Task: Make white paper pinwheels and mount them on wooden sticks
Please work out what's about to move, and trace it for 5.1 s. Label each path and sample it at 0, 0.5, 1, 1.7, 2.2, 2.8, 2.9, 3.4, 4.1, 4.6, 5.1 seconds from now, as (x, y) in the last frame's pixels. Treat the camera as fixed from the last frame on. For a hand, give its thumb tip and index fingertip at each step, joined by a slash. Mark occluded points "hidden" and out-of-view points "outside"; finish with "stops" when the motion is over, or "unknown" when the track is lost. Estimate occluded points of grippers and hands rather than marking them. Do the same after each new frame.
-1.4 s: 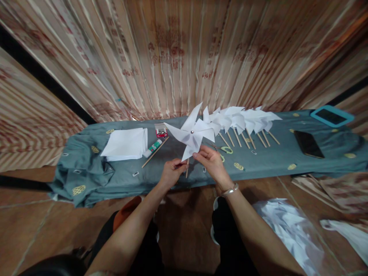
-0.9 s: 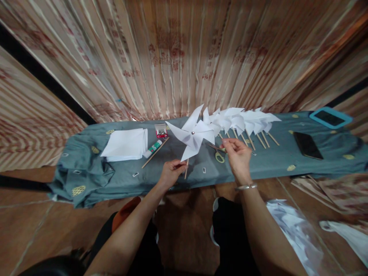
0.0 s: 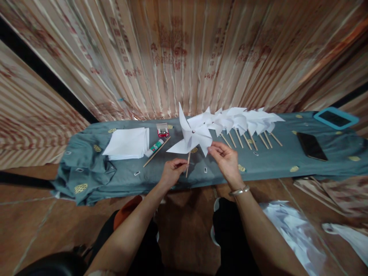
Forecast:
white paper pinwheel on a wooden stick: (193, 136) (192, 136) (193, 136) (199, 141) (194, 138) (191, 136) (192, 136) (195, 136) (182, 125) (187, 123) (215, 120)
left hand: (189, 166)/(189, 164) (189, 165)/(189, 164) (190, 166)/(189, 164) (193, 172)/(192, 169) (190, 168)/(190, 166) (188, 166)/(188, 164) (188, 166)/(188, 164) (191, 167)/(191, 165) (194, 154)/(191, 153) (197, 151)/(194, 150) (192, 153)/(191, 153)
right hand: (208, 148)/(209, 144) (199, 152)/(200, 153) (191, 156)/(193, 158) (220, 142)/(222, 136) (213, 145)/(215, 141) (202, 152)/(203, 149) (201, 153)/(201, 151) (194, 156)/(195, 157) (191, 163)/(191, 164) (194, 160)/(195, 163) (217, 144)/(217, 150)

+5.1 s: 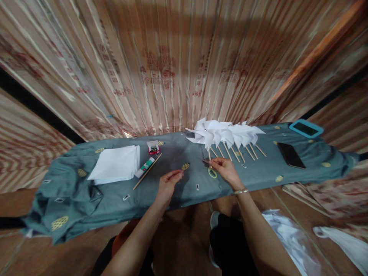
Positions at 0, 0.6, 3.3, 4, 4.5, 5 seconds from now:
square sheet of white paper: hidden hidden (114, 165) (113, 169) (148, 157) (190, 157)
right hand: (208, 161)/(209, 165) (214, 161)/(214, 163) (118, 185)/(121, 177) (117, 169)/(123, 174) (159, 162)/(164, 164) (196, 176)/(193, 171)

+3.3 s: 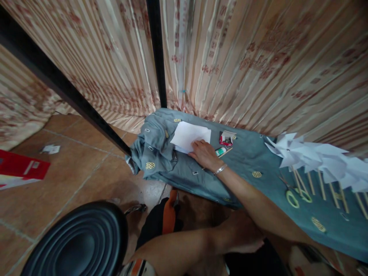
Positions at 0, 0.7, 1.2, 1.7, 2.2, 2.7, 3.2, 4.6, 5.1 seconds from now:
square sheet of white paper: (191, 136) (192, 139) (242, 145) (293, 168) (254, 181) (249, 175) (247, 174) (241, 173) (241, 173)
right hand: (190, 154)/(192, 148) (196, 141)/(197, 147) (262, 158)/(257, 160) (296, 193)/(288, 184) (260, 202)/(259, 188) (259, 180)/(259, 172) (257, 176)/(254, 171) (251, 170)/(251, 165) (251, 170)/(250, 165)

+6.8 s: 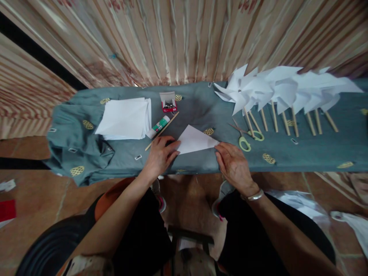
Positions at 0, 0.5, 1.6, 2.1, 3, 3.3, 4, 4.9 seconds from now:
square sheet of white paper: (194, 141) (192, 142) (201, 136) (199, 136) (194, 141) (190, 142) (200, 154) (191, 154)
left hand: (178, 151)/(180, 142) (164, 155)/(172, 150) (194, 159)/(194, 145) (192, 160)/(193, 145) (195, 158)/(189, 138) unknown
right hand: (217, 154)/(215, 147) (218, 155)/(214, 147) (221, 154)/(220, 144) (212, 152)/(209, 149) (208, 152)/(202, 149) (192, 169)/(186, 160) (209, 167)/(200, 161) (210, 159)/(209, 163)

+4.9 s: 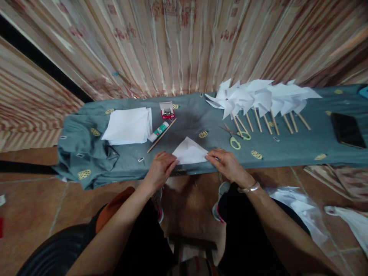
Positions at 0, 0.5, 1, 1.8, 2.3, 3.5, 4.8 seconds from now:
square sheet of white paper: (189, 153) (190, 153) (190, 153) (190, 153) (192, 153) (198, 152) (191, 154)
left hand: (178, 162)/(179, 164) (175, 159)/(174, 165) (176, 159)/(174, 164) (176, 157)/(172, 164) (177, 155)/(184, 147) (193, 157)/(194, 149) (169, 164)/(172, 151)
right hand: (206, 157)/(206, 161) (205, 153)/(208, 160) (205, 154)/(210, 160) (205, 150)/(210, 158) (205, 151)/(211, 158) (207, 153)/(207, 152) (221, 173)/(213, 159)

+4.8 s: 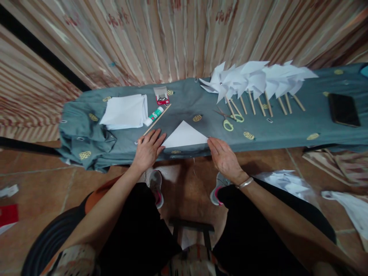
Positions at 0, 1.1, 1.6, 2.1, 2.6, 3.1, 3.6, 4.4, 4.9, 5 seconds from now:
square sheet of white paper: (185, 136) (184, 136) (186, 135) (189, 136) (193, 143) (193, 120) (197, 125) (180, 118) stops
scissors with light green handles: (229, 119) (229, 119) (229, 117) (231, 123) (230, 125) (238, 122) (238, 122) (225, 129) stops
left hand: (163, 146)/(166, 135) (160, 159)/(168, 145) (171, 144)/(170, 130) (174, 145)/(172, 127) (176, 145)/(177, 133) (180, 138)/(183, 123) (183, 127)/(177, 119) (166, 121)/(168, 126) stops
right hand: (213, 154)/(206, 141) (211, 156)/(202, 145) (224, 130)/(226, 121) (226, 138)/(227, 140) (226, 136)/(226, 133) (209, 134)/(208, 117) (209, 138)/(199, 134) (230, 124)/(224, 117) (236, 123)/(232, 118) (231, 125)/(230, 120)

